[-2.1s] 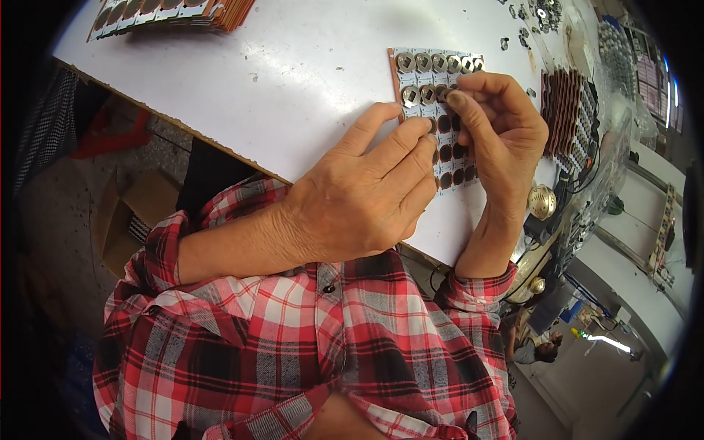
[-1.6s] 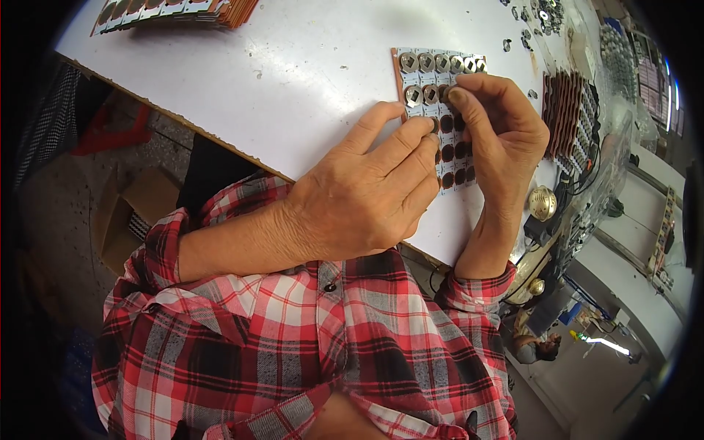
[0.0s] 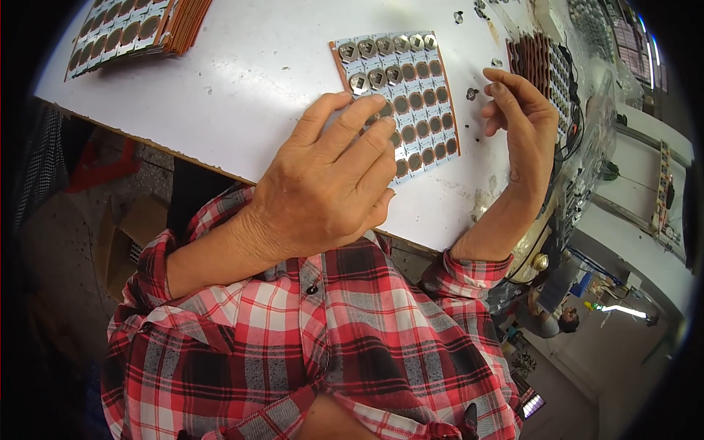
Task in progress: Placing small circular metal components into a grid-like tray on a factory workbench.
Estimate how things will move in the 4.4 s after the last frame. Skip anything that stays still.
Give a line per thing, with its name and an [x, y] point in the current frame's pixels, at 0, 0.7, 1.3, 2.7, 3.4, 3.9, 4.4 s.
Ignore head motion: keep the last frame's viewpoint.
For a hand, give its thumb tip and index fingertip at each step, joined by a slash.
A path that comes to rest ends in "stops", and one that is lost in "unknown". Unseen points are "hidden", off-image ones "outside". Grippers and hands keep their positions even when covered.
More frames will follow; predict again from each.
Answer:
small round metal component: [472, 95] [434, 68] [415, 74] [405, 67] stops
small round metal component: hidden hidden hidden [465, 68] [444, 67] [425, 66] [426, 70]
right hand: [491, 85]/[484, 78] [444, 68]/[432, 55] [424, 73]/[423, 58] [470, 67]/[469, 55] [449, 74]/[444, 62] [427, 67]/[428, 47] [430, 73]/[432, 57]

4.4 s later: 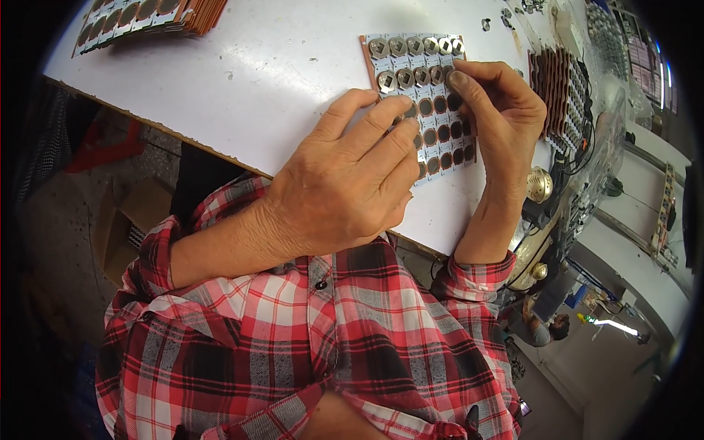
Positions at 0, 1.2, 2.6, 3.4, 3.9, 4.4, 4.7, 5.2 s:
pale blue grid tray with copper edges: [425, 107] [425, 107] [425, 107] [425, 107] [425, 107] [407, 92] [408, 92] [409, 85]
small round metal component: [450, 74] [437, 56] stops
small round metal component: hidden [515, 65] [463, 71] [449, 52] stops
small round metal component: hidden hidden hidden [481, 25] [457, 26] [426, 54] [405, 70] [377, 98]
right hand: [454, 77]/[457, 61] [512, 69]/[508, 69] [467, 71]/[464, 61] [492, 29]/[492, 29] [470, 29]/[467, 17] [435, 57]/[424, 31] [418, 66]/[409, 50] [390, 93]/[390, 78]

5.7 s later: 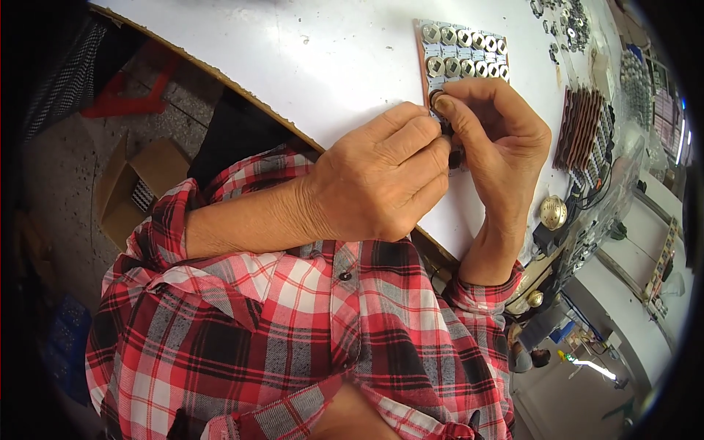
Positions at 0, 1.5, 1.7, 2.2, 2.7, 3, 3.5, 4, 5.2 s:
small round metal component: hidden [520, 51] [520, 51] [524, 92] [467, 98] [461, 103] [455, 100] stops
small round metal component: hidden [554, 63] [554, 63] [554, 63] [554, 63] [554, 63] [554, 63] [554, 63] [516, 95]
right hand: [444, 102]/[448, 95] [556, 81]/[551, 74] [535, 61]/[532, 56] [527, 91]/[528, 90] [470, 99]/[472, 84] [467, 100]/[469, 88] [461, 100]/[463, 90] [476, 93]/[475, 81] [523, 90]/[518, 82]

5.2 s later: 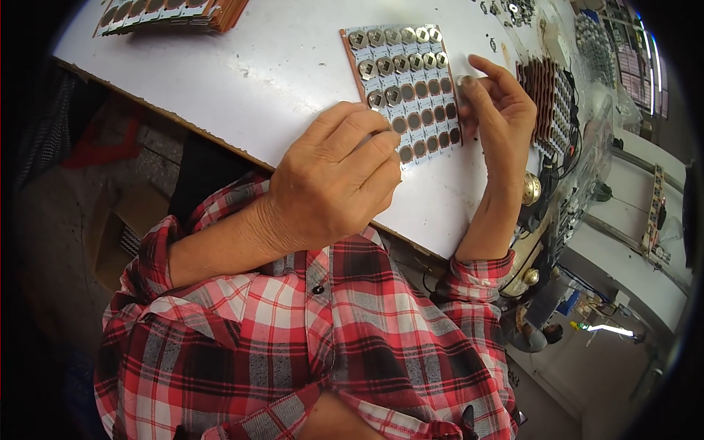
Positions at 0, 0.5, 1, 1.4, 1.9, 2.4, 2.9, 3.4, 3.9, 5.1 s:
small round metal component: [463, 81] [480, 84] [484, 92] [412, 93] [411, 94] stops
small round metal component: [492, 44] [492, 44] [492, 44] [492, 44] [492, 44] [492, 44] [489, 70] [483, 69] [437, 85] [425, 95]
right hand: [469, 76]/[463, 69] [486, 87]/[487, 78] [491, 94]/[490, 83] [423, 93]/[424, 82] [417, 96]/[417, 86] [471, 67]/[468, 56] [497, 74]/[496, 71] [482, 69]/[487, 72] [445, 85]/[440, 75] [433, 94]/[434, 85]

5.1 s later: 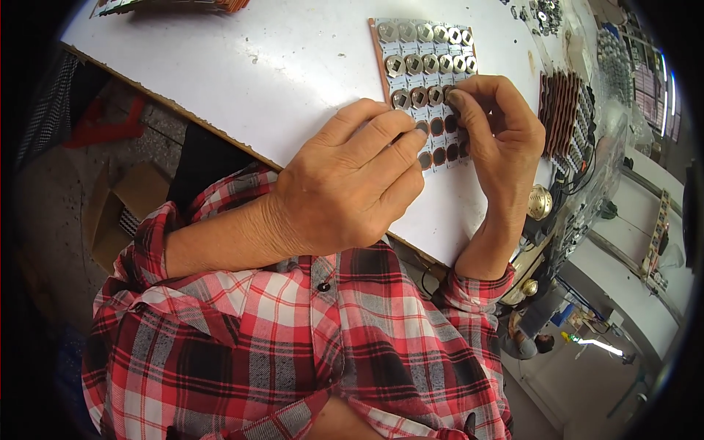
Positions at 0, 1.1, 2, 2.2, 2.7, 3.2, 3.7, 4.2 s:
pale blue grid tray with copper edges: [431, 95] [431, 95] [431, 95] [431, 95] [431, 95] [431, 95] [431, 95] [405, 96]
small round metal component: [450, 95] [443, 93] [438, 90] [429, 96] [427, 104] [424, 114] stops
handful of small metal components: hidden hidden outside outside [524, 31] [510, 46] [502, 94] [502, 94]
left hand: [393, 182]/[406, 162] [405, 69]/[450, 17] unknown
right hand: [458, 94]/[460, 85] [444, 86]/[442, 83] [427, 84]/[434, 79] [420, 88]/[425, 83] [415, 79]/[422, 75] [500, 59]/[505, 53] [530, 103]/[529, 101] [544, 140]/[540, 132]

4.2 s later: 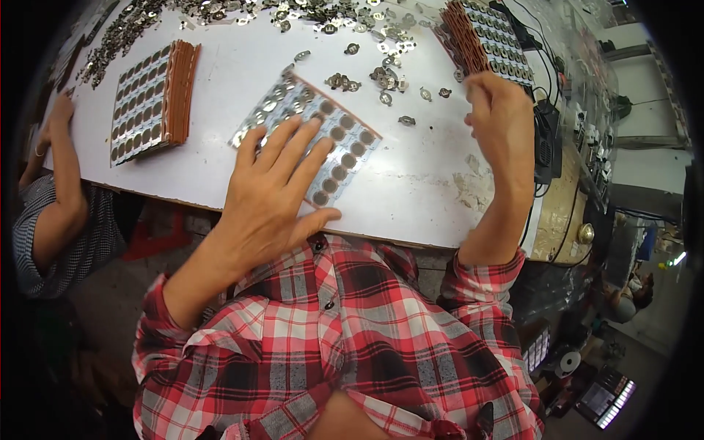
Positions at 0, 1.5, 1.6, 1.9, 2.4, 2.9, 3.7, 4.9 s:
pale blue grid tray with copper edges: [308, 134] [328, 160] [328, 160] [328, 160] [328, 160] [318, 128] [309, 131] [299, 137]
small round metal component: hidden [451, 95] [451, 95] [448, 88] [403, 75] [310, 137] [310, 176] [299, 176]
left hand: [328, 216]/[329, 147] [323, 169]/[292, 108] [317, 143]/[287, 85] [316, 117]/[283, 67] [130, 240]/[144, 123] [321, 210]/[317, 194] [324, 206]/[282, 149] [329, 204]/[283, 148]
right hand: [473, 83]/[470, 78] [462, 89]/[450, 75] [466, 81]/[457, 70] [447, 80]/[448, 71] [404, 74]/[401, 64] [311, 140]/[306, 126] [317, 173]/[310, 165] [407, 101]/[395, 91]

